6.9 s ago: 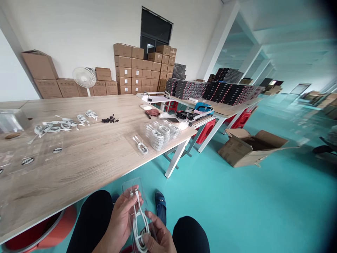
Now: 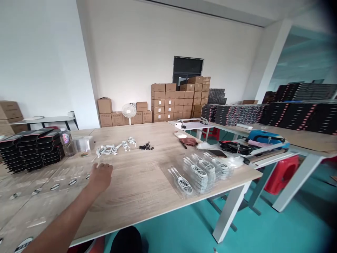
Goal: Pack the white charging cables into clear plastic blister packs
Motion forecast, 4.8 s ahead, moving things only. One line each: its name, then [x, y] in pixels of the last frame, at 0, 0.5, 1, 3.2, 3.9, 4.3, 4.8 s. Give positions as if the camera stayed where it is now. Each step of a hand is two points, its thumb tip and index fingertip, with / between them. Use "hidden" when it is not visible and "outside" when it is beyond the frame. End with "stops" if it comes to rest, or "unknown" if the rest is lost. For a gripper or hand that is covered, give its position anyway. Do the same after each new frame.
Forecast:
clear plastic blister pack: [101, 173] [136, 182] outside outside outside outside outside
left hand: [107, 176]/[113, 174] [136, 190]/[143, 195] outside outside outside/[183, 252] outside outside

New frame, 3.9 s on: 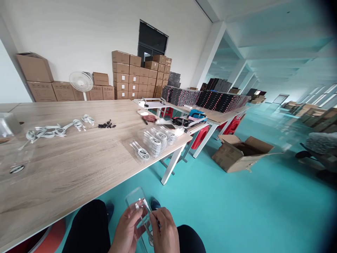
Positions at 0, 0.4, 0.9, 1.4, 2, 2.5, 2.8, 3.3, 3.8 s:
white charging cable: [146, 223] [145, 224] [142, 225] [148, 225] [144, 229] [140, 233] [142, 232] [147, 230] [148, 232]
clear plastic blister pack: [141, 216] [140, 217] [139, 216] [143, 220] [140, 220] [138, 223] [139, 225] [146, 223] [148, 226]
left hand: [143, 204]/[142, 199] [143, 206]/[141, 202] [147, 203]/[142, 205] [141, 197]/[138, 201] [143, 198]/[140, 202] [146, 204]/[141, 209] [145, 203]/[141, 207] [147, 210]/[147, 204] [150, 214]/[149, 209]
right hand: [152, 211]/[149, 219] [152, 214]/[150, 226] [152, 218]/[147, 224] [157, 236]/[155, 217] [153, 225]/[150, 220] [140, 224]/[140, 221] [140, 233]/[138, 221] [146, 225]/[141, 214] [156, 208]/[151, 203]

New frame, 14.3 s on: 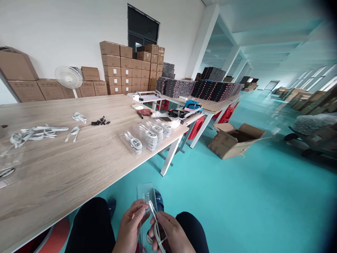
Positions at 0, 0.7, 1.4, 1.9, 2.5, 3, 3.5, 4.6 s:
white charging cable: [157, 229] [155, 227] [154, 230] [149, 227] [143, 228] [141, 228] [141, 216] [142, 225]
clear plastic blister pack: [147, 214] [146, 216] [145, 216] [144, 217] [141, 216] stops
left hand: [144, 204]/[148, 205] [145, 204]/[143, 210] [142, 208]/[142, 212] [141, 205]/[142, 202] [143, 203]/[141, 206] [139, 201]/[137, 209] [138, 198]/[134, 203] [143, 205]/[141, 201]
right hand: [155, 208]/[152, 223] [149, 217]/[152, 227] [151, 215]/[152, 225] [146, 216]/[152, 229] [140, 212]/[145, 226] [138, 213]/[141, 224] [143, 215]/[141, 220] [145, 217]/[148, 222]

